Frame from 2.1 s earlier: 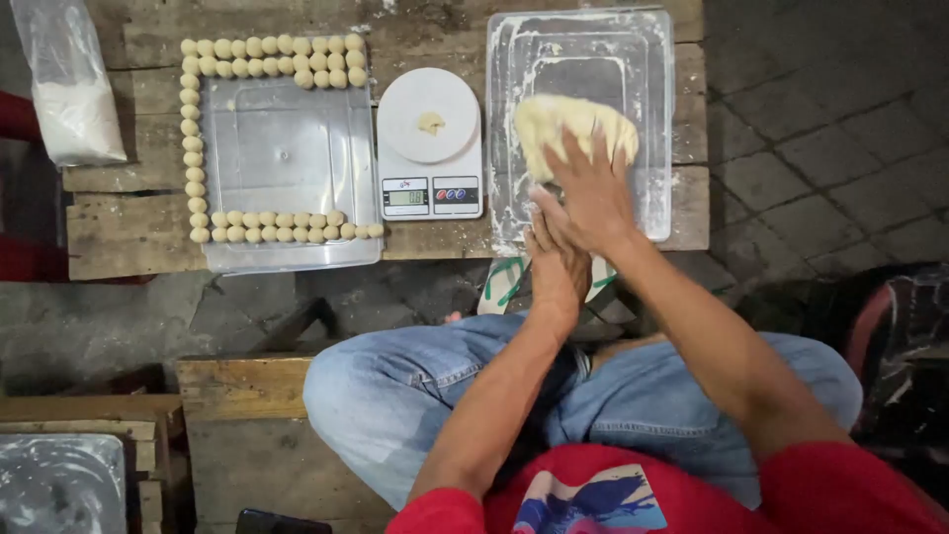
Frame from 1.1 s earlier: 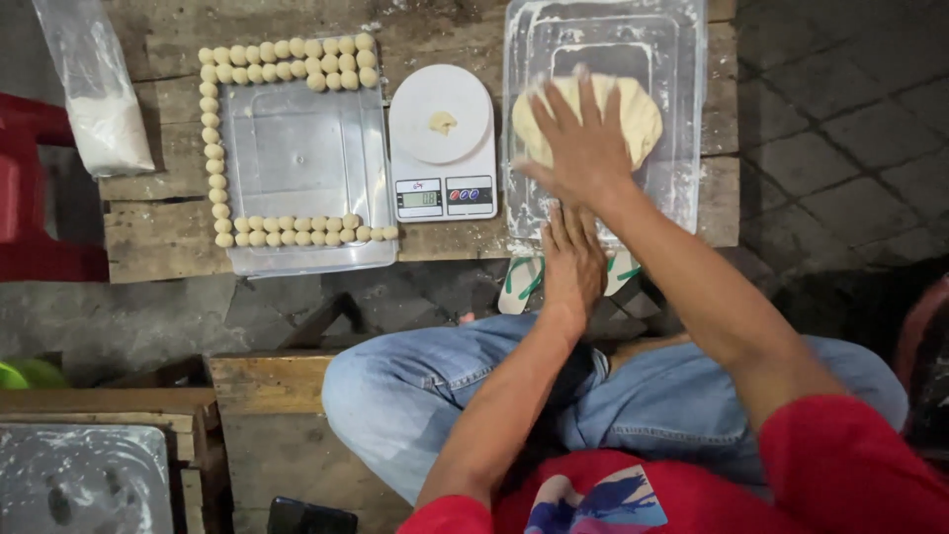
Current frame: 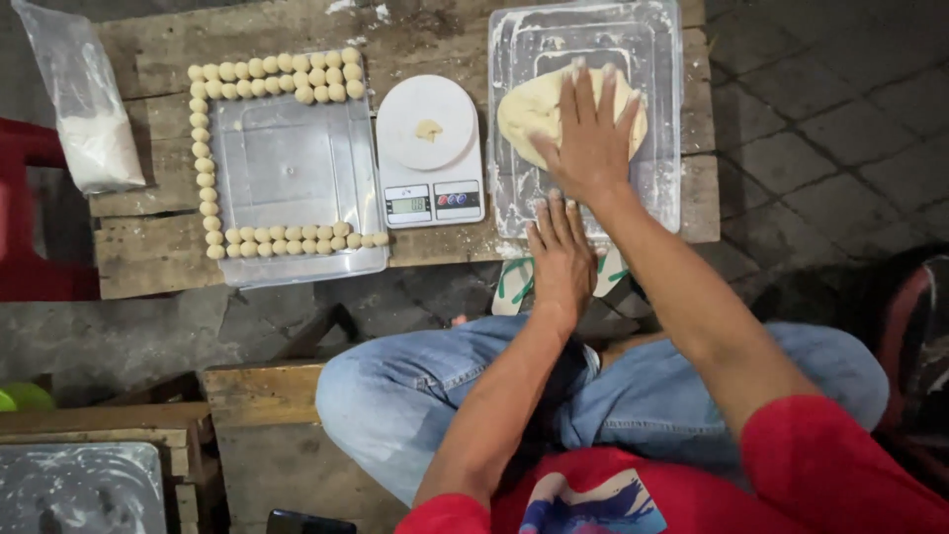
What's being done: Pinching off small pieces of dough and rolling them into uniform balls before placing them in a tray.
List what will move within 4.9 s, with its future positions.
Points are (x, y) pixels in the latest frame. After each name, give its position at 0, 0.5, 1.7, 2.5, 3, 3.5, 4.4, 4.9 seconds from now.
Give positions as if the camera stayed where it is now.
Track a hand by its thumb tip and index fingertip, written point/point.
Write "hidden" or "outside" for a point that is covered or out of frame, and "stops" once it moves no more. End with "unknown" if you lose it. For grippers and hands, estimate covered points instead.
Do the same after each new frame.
large lump of dough: (571, 119) (578, 145) (589, 145) (589, 145) (577, 140) (578, 141) (583, 119) (583, 119)
clear plastic bag of flour: (89, 116) (89, 116) (89, 116) (89, 116) (89, 116) (89, 116) (90, 93) (76, 110)
left hand: (595, 247)/(567, 205) (601, 249)/(568, 210) (620, 245)/(592, 211) (632, 209)/(636, 189) (605, 165)/(594, 166) (577, 172)/(581, 142) (86, 104)/(39, 92) (66, 121)/(59, 119)
right hand: (536, 137)/(572, 78) (557, 204)/(565, 142) (641, 176)/(650, 176) (622, 191)/(647, 187) (641, 186)/(651, 184) (641, 172)/(656, 161) (615, 148)/(624, 132) (620, 150)/(629, 132)

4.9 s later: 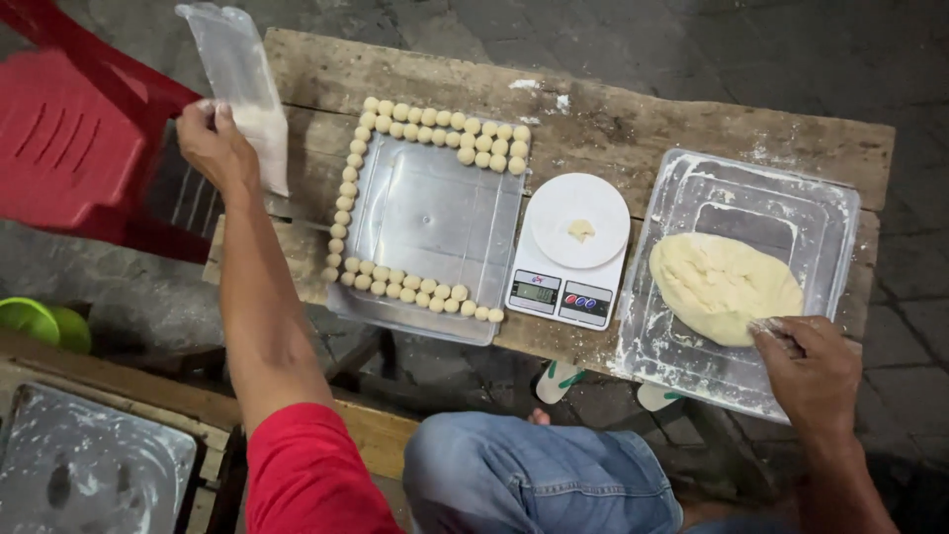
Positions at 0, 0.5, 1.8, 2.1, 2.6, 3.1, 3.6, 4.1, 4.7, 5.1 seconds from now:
clear plastic bag of flour: (246, 111) (228, 120) outside outside outside outside outside outside outside outside
left hand: (225, 112)/(219, 107) (187, 139)/(193, 133) (765, 459)/(770, 450) (776, 420)/(779, 408) outside outside outside/(857, 533) (830, 519)/(819, 508) (874, 507)/(857, 489) (848, 429)/(833, 419)
right hand: (760, 336)/(776, 324) (773, 351)/(791, 341) outside (935, 519)/(937, 512) outside (832, 458)/(828, 446) (788, 401)/(795, 367) (785, 410)/(784, 410) (797, 401)/(806, 415) (878, 411)/(880, 387)

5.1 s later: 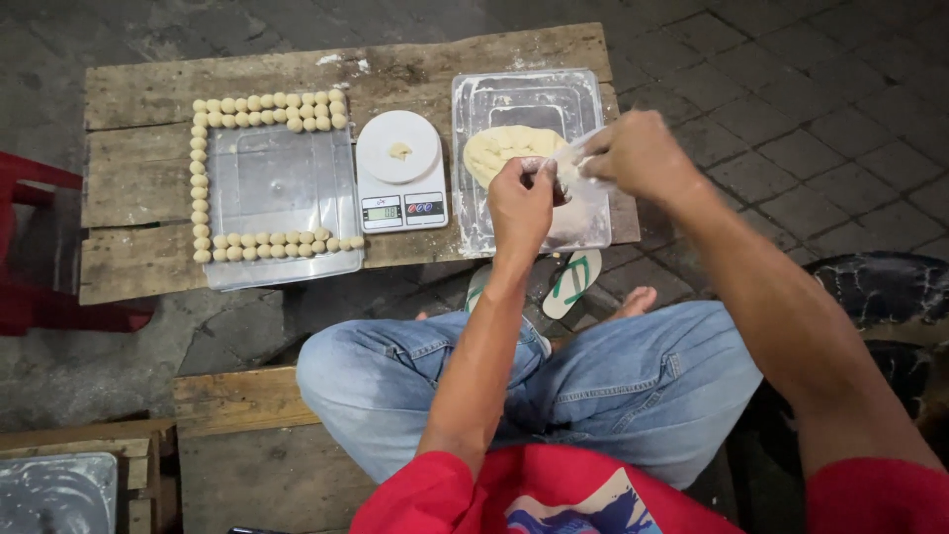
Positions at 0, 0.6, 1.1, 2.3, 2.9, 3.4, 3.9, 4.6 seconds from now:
clear plastic bag of flour: (575, 190) (562, 209) (566, 228) (588, 222) (373, 182) (145, 137) (137, 185) (145, 197)
left hand: (554, 169)/(552, 173) (520, 215)/(522, 212) (531, 245)/(533, 243) (565, 218)/(572, 199) (356, 160)/(347, 132) (62, 109)/(75, 106) (96, 219)/(93, 221) (134, 239)/(62, 248)
right hand: (593, 170)/(589, 157) (572, 127)/(563, 117) (538, 132)/(523, 123) (560, 170)/(573, 161) (579, 186)/(584, 182) (575, 184)/(579, 182) (563, 189)/(565, 184) (556, 187)/(560, 178)

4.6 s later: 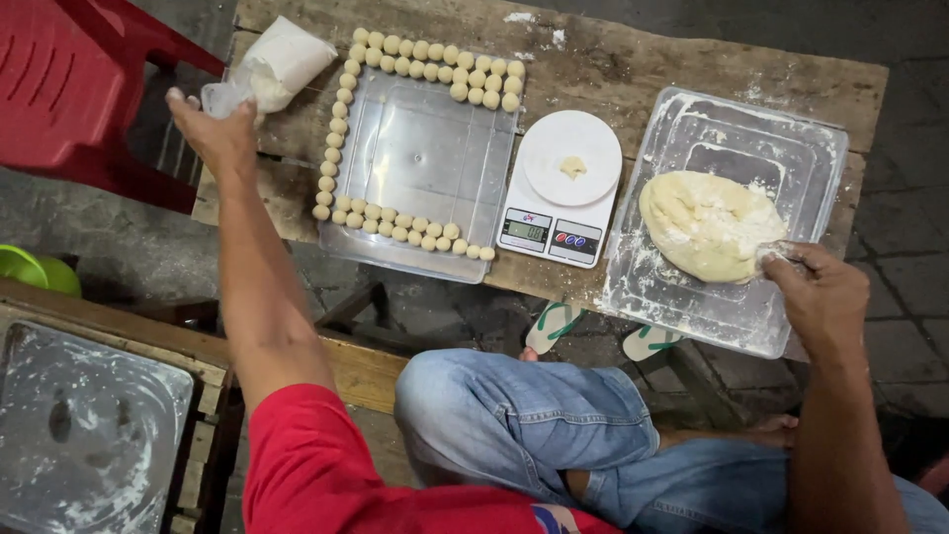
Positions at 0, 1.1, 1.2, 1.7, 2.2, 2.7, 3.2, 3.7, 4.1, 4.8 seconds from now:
left hand: (249, 103)/(172, 90) (268, 136)/(262, 118) (267, 136)/(244, 104) (212, 172)/(154, 150) (678, 344)/(662, 283) (670, 349)/(688, 316) (668, 344)/(685, 311) (671, 339)/(683, 304) (674, 339)/(679, 319) (663, 332)/(679, 298)
right hand: (774, 266)/(784, 252) (767, 264)/(777, 250) (769, 264)/(779, 252) (770, 272)/(780, 257) (732, 275)/(766, 251) (688, 270)/(706, 231) (658, 233)/(706, 175) (681, 256)/(703, 207) (659, 244)/(689, 200) (732, 244)/(756, 211)

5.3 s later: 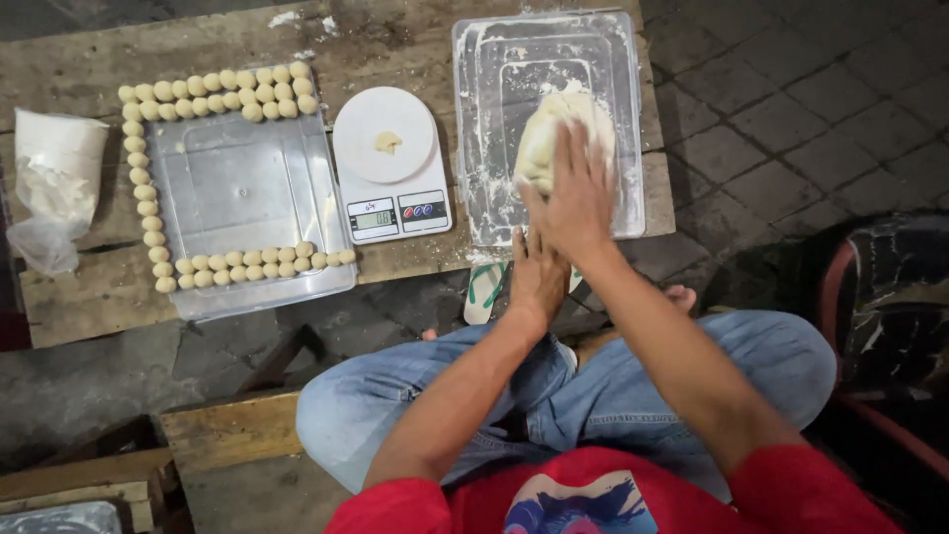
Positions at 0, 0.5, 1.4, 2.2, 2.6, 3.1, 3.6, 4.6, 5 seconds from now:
large lump of dough: (565, 145) (548, 104) (552, 125) (562, 152) (562, 155) (541, 103) (550, 134) (562, 158) (556, 153)
left hand: (563, 262)/(562, 227) (557, 261)/(557, 223) (559, 261)/(556, 223) (560, 255)/(556, 221) (555, 248)/(561, 223) (558, 263)/(557, 221) (563, 255)/(556, 223) (536, 203)/(540, 191) (565, 136)/(548, 101)
right hand: (524, 189)/(559, 127) (545, 60)/(565, 62) (521, 139)/(526, 87) (560, 137)/(580, 130) (560, 194)/(570, 143) (535, 57)/(561, 60) (515, 183)/(543, 113) (594, 199)/(591, 164) (549, 241)/(571, 189)

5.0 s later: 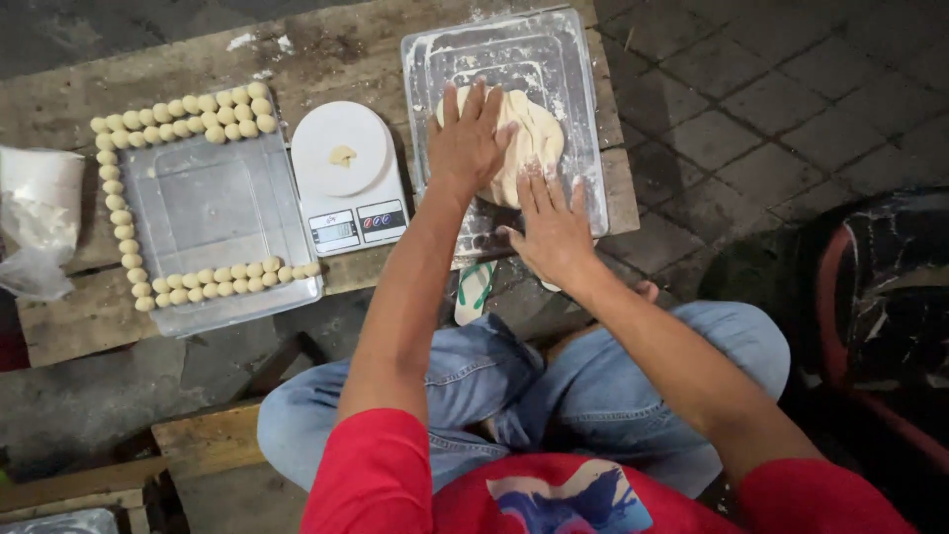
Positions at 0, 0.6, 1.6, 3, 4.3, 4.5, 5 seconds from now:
small piece of dough: (342, 156) (342, 156) (342, 156) (346, 162) (350, 163) (470, 169) (501, 172)
left hand: (513, 127)/(497, 93) (481, 198)/(475, 167) (490, 182)/(497, 167) (336, 176)/(338, 161) (361, 162)/(350, 145) (471, 176)/(467, 162) (498, 177)/(493, 170)
right hand: (504, 231)/(524, 178) (534, 192)/(540, 166) (532, 179)/(541, 165) (521, 174)/(520, 167) (506, 180)/(504, 162) (495, 184)/(497, 158) (504, 176)/(509, 165)

